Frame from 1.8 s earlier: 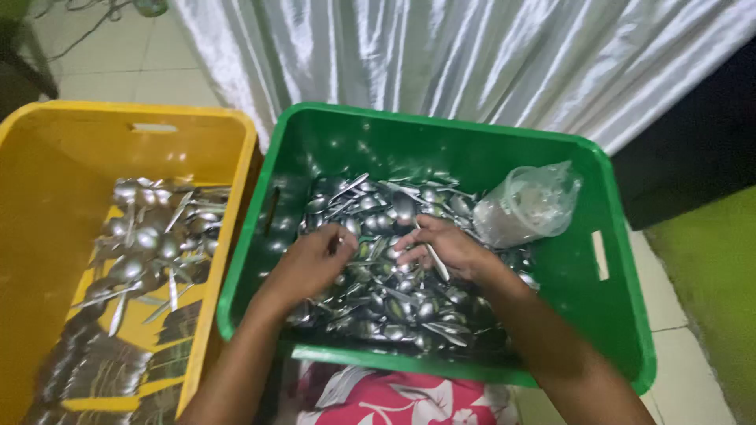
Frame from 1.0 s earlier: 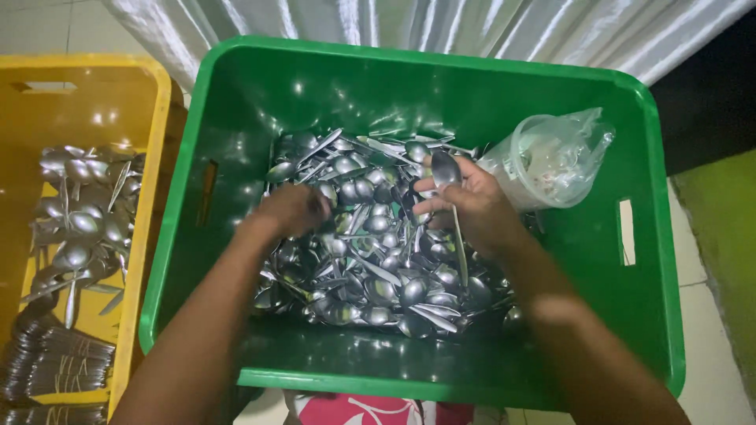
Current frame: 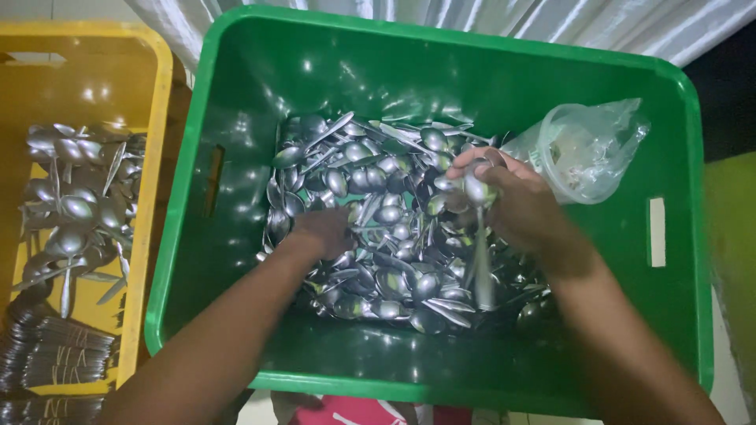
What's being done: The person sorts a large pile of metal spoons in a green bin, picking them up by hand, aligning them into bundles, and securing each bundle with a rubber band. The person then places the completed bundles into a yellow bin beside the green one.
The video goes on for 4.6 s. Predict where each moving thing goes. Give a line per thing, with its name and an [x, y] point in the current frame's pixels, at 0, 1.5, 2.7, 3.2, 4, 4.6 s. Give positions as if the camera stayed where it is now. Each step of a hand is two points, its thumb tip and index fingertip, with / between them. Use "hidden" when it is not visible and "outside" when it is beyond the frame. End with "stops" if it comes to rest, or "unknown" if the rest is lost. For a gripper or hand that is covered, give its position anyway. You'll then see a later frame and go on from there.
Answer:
stacked bunch of metal spoons: [480, 213] [431, 226] [480, 208] [479, 207] [465, 203] [520, 166]
small handful of metal spoons: hidden [354, 231] [407, 203] [403, 217] [408, 204] [377, 179]
left hand: [356, 239]/[340, 227] [347, 252]/[318, 260] [423, 161]/[419, 176] [440, 190]/[426, 203] [432, 218]/[430, 169] [403, 140]/[418, 172]
right hand: [476, 170]/[458, 156] [410, 246]/[404, 220] [452, 158]/[440, 155] [447, 162]/[445, 163] [436, 191]/[438, 180] [583, 118]/[573, 121]

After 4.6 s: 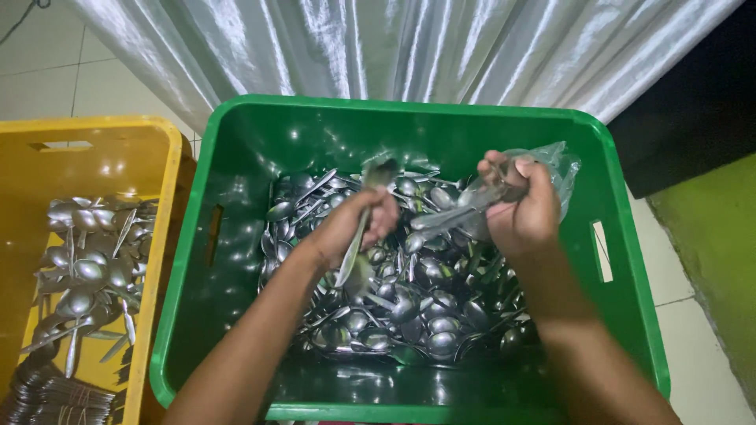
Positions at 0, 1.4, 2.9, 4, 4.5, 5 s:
stacked bunch of metal spoons: [478, 201] [494, 220] [502, 230] [431, 240] [481, 233] [459, 237]
small handful of metal spoons: [363, 222] [12, 278] hidden hidden hidden hidden
left hand: [381, 188]/[397, 214] outside [371, 261]/[370, 253] [409, 253]/[406, 203] [361, 260]/[359, 259] [213, 220]/[209, 190]
right hand: [520, 159]/[514, 161] [512, 197]/[516, 156] [477, 190]/[468, 181] [424, 224]/[427, 221] [476, 197]/[467, 175] [430, 240]/[427, 236]

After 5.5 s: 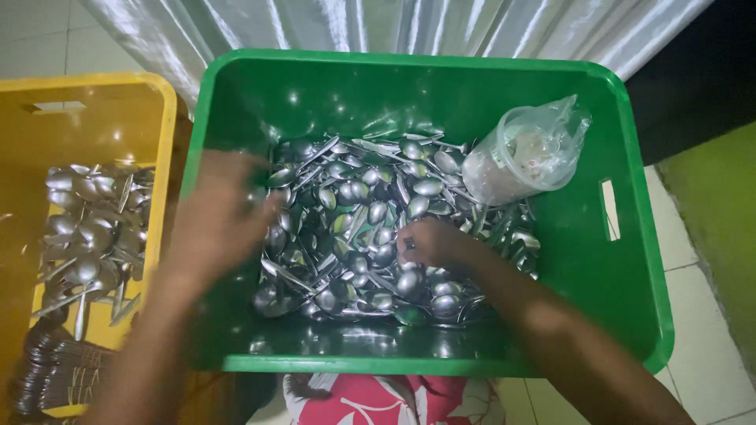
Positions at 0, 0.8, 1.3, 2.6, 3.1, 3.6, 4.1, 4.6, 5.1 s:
stacked bunch of metal spoons: [412, 246] [477, 196] [508, 180] [540, 172] [475, 188] [488, 175] [555, 168] [539, 194] [495, 199]
left hand: [277, 201]/[262, 164] [425, 209]/[429, 219] [418, 255]/[419, 237] [459, 285]/[466, 272] [398, 183]/[392, 204] [409, 173]/[407, 193] [462, 265]/[430, 263] [404, 185]/[405, 186] [478, 149]/[479, 139]
right hand: [405, 261]/[407, 257] [506, 117]/[472, 131] [533, 124]/[536, 110] [564, 107]/[579, 95] [441, 208]/[448, 177] [475, 160]/[463, 141] [570, 120]/[585, 97] [512, 137]/[519, 128] [469, 167]/[468, 155]

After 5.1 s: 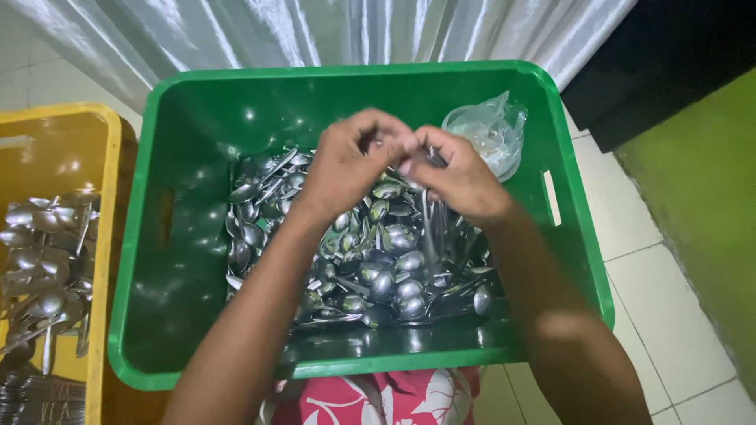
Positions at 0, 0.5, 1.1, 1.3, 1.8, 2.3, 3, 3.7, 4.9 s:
stacked bunch of metal spoons: [433, 195] [462, 188] [411, 194] [394, 195] [411, 204] [450, 185] [466, 183] [411, 206] [438, 216]
left hand: [409, 149]/[409, 139] [400, 254]/[391, 248] [367, 189]/[374, 184] [366, 179]/[373, 178] [371, 173]/[385, 169] [377, 177]/[372, 186] [358, 217]/[364, 213] [378, 223]/[364, 235] [369, 196]/[361, 192]
right hand: [405, 167]/[405, 156] [453, 131]/[453, 109] [382, 211]/[378, 177] [372, 214]/[360, 173] [380, 179]/[374, 174] [454, 129]/[443, 108] [467, 104]/[464, 103] [408, 157]/[410, 148] [410, 163]/[406, 154]

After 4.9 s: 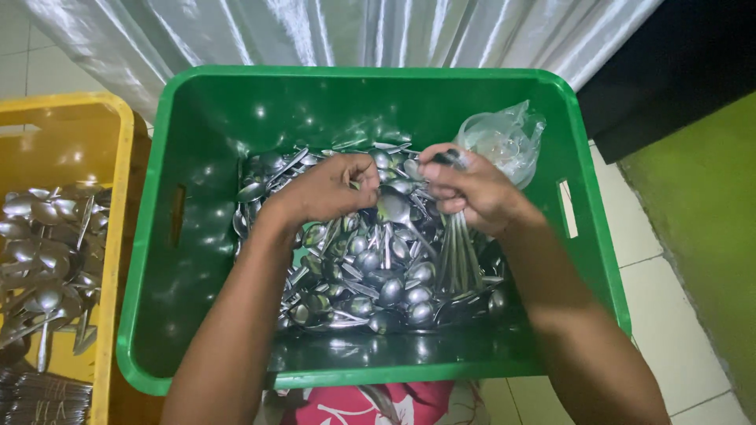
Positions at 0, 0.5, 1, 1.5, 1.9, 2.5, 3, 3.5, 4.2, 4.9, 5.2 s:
stacked bunch of metal spoons: [454, 222] [437, 225] [481, 195] [484, 197] [472, 199] [486, 191] [490, 187] [480, 194] [473, 190] [513, 160] [489, 180]
metal spoon: hidden hidden hidden hidden hidden hidden hidden hidden [348, 78] [430, 129] [445, 128]
left hand: [382, 199]/[374, 193] [412, 227]/[406, 220] [400, 251]/[399, 246] [413, 241]/[411, 244] [405, 171]/[401, 177] [403, 175]/[394, 181] [382, 238]/[382, 215] [388, 242]/[381, 211] [309, 102]/[297, 93] [413, 192]/[411, 182] [410, 183]/[416, 174]
right hand: [428, 167]/[423, 157] [412, 246]/[409, 232] [479, 142]/[489, 128] [471, 132]/[476, 125] [439, 156]/[448, 145] [489, 139]/[475, 119] [515, 134]/[516, 107] [488, 129]/[492, 115] [475, 120]/[482, 113] [577, 109]/[603, 91] [514, 119]/[526, 107]

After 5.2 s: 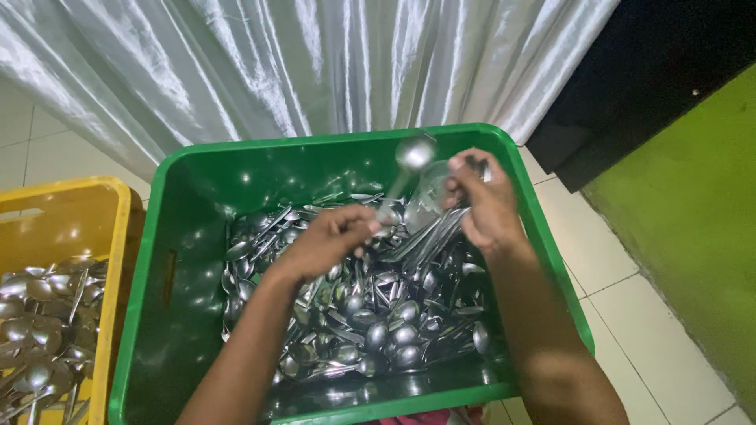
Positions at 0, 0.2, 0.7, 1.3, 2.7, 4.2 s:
stacked bunch of metal spoons: [446, 218] [445, 212] [468, 210] [445, 236] [442, 237] [428, 237]
metal spoon: [402, 179] [418, 204] hidden hidden hidden hidden
left hand: [377, 228]/[383, 220] [393, 246]/[389, 257] [349, 251]/[340, 231] [361, 217]/[355, 213] [374, 260]/[373, 273] [214, 237]/[202, 233]
right hand: [458, 166]/[466, 156] [431, 177]/[452, 158] [501, 167]/[508, 134] [423, 194]/[429, 177] [429, 195]/[429, 176] [419, 191]/[423, 176]

